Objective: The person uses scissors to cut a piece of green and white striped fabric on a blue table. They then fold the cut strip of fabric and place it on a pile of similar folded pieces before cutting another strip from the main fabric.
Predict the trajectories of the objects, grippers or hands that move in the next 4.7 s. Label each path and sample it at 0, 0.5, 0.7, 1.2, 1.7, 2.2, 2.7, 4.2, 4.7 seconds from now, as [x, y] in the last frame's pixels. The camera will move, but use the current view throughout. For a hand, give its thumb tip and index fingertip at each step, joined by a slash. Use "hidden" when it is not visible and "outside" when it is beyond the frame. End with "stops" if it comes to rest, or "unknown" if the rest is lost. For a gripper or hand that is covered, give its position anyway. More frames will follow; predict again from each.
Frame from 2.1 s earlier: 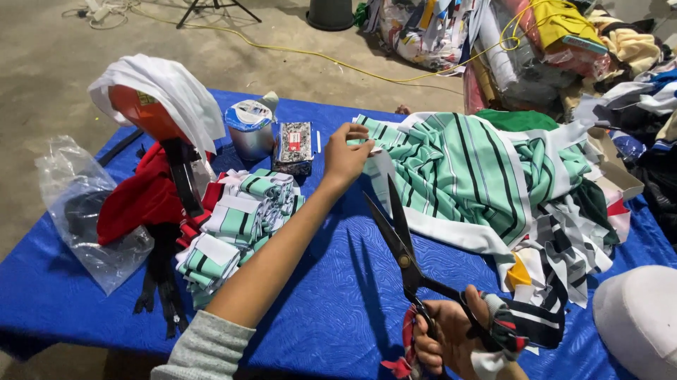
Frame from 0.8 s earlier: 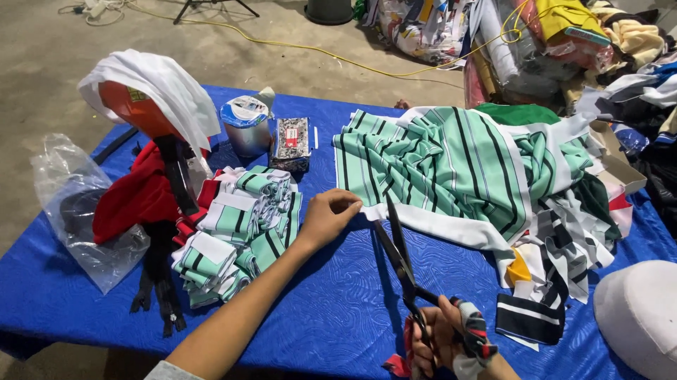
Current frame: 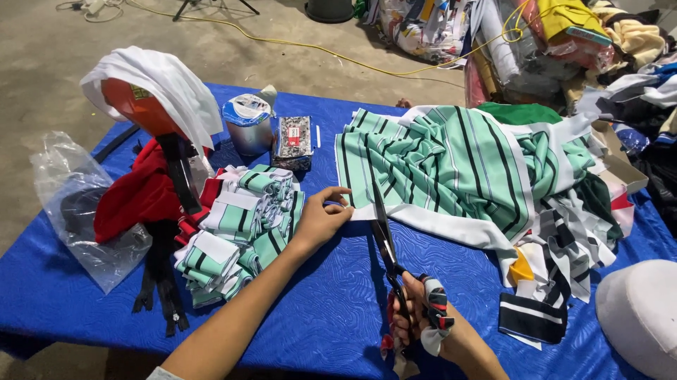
left hand: [351, 209]/[352, 193] [363, 229]/[370, 204] [352, 221]/[364, 211] [360, 221]/[368, 210] [361, 222]/[368, 215] stops
right hand: [404, 273]/[397, 310] [420, 287]/[408, 267] [410, 314]/[403, 298] [407, 271]/[397, 309] [403, 271]/[401, 312] [400, 277]/[404, 313] [395, 282]/[409, 312] [395, 273]/[405, 301] [386, 272]/[399, 308]

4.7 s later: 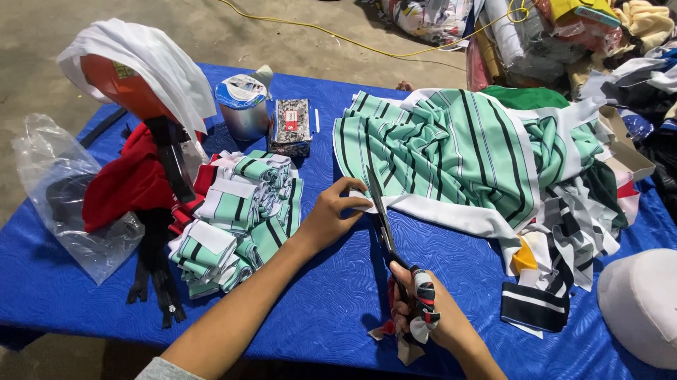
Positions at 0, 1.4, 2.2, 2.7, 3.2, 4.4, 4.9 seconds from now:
left hand: [365, 211]/[372, 206] [357, 197]/[338, 177] [365, 198]/[362, 181] [366, 203]/[361, 181] [367, 204]/[358, 180] stops
right hand: [388, 262]/[402, 299] [398, 259]/[402, 295] [398, 260]/[403, 299] [399, 259]/[401, 284] [391, 256]/[404, 287] [385, 252]/[395, 291] [388, 254]/[397, 290]

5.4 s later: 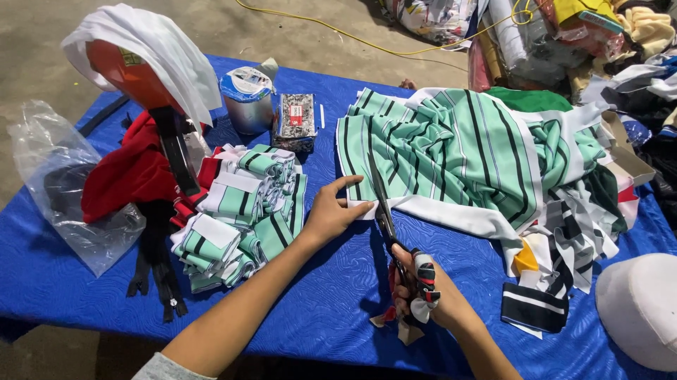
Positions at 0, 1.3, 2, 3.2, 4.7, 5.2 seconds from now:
large black scissors: [386, 223] [385, 221] [384, 215] [385, 207] [385, 200] [383, 196]
right hand: [392, 247]/[405, 279] [385, 241]/[397, 278] [386, 234]/[395, 269] [382, 227]/[392, 265] [382, 225]/[378, 246] [373, 218]/[373, 242]

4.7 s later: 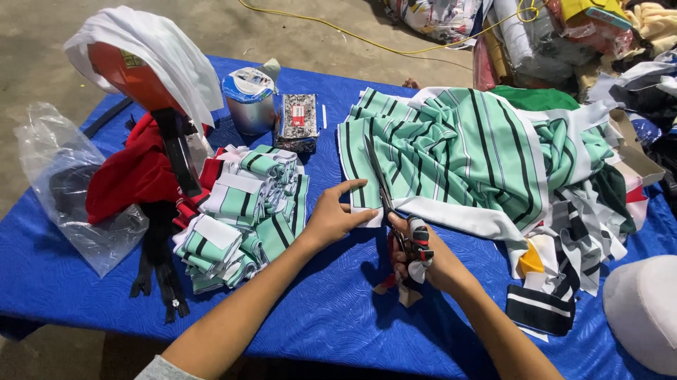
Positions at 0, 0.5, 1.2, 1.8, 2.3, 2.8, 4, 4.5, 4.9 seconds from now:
left hand: [377, 214]/[368, 180] [378, 216]/[369, 181] [369, 212]/[361, 189] [358, 168]/[337, 164] [363, 176]/[356, 163] [365, 177]/[363, 156] [364, 177]/[358, 154] stops
right hand: [383, 226]/[379, 248] [374, 219]/[375, 243] [378, 213]/[383, 238] [387, 218]/[389, 242] [393, 215]/[397, 241] [392, 213]/[401, 248] stops

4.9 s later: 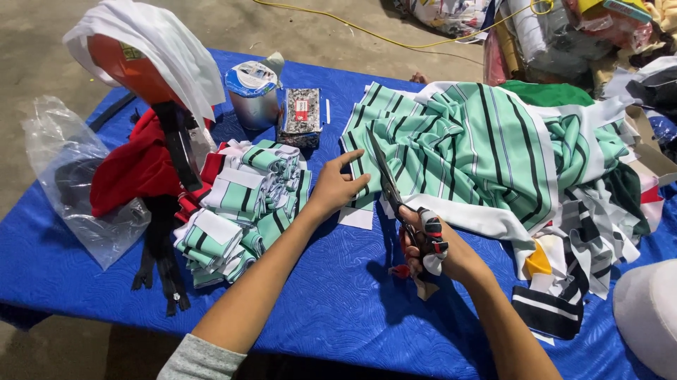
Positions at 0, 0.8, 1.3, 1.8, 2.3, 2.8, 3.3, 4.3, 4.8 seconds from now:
left hand: [367, 175]/[361, 148] [368, 175]/[362, 149] [369, 175]/[361, 149] [370, 176]/[362, 149] [371, 178]/[363, 149] [373, 177]/[364, 149] [372, 180]/[362, 150] [368, 187]/[356, 152] [381, 183]/[372, 170]
right hand: [390, 212]/[401, 249] [388, 213]/[398, 250] [386, 218]/[395, 250] [389, 208]/[399, 246] [388, 209]/[397, 244] [386, 211]/[396, 245] [397, 202]/[402, 230] [399, 208]/[393, 227] [393, 213]/[396, 253]

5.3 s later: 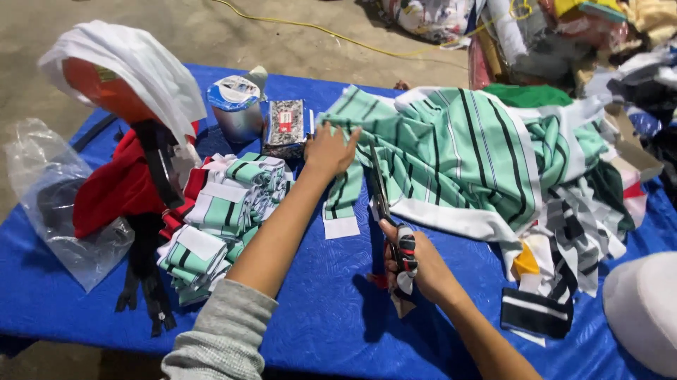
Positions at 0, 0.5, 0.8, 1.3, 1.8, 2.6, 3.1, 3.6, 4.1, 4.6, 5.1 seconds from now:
large black scissors: [382, 206] [387, 212] [386, 209] [390, 203] [374, 212] [379, 213] [379, 219] [378, 217] [379, 219] [385, 220] [383, 213]
left hand: [359, 130]/[340, 131] [474, 161]/[427, 182] [409, 116]/[405, 128] [361, 188]/[358, 175] [349, 185]/[356, 176] [360, 177]/[353, 152] [350, 191]/[355, 182] [351, 187]/[358, 178] [341, 162]/[350, 145] [428, 171]/[387, 190] [360, 149]/[348, 156]
right hand: [374, 225]/[382, 262] [373, 228]/[383, 268] [374, 229]/[381, 265] [382, 219]/[381, 258] [376, 231]/[383, 267] [385, 232]/[396, 272] [381, 239]/[396, 275] [379, 238]/[394, 274] [380, 237]/[394, 276] [382, 239]/[394, 276] [387, 231]/[395, 268]

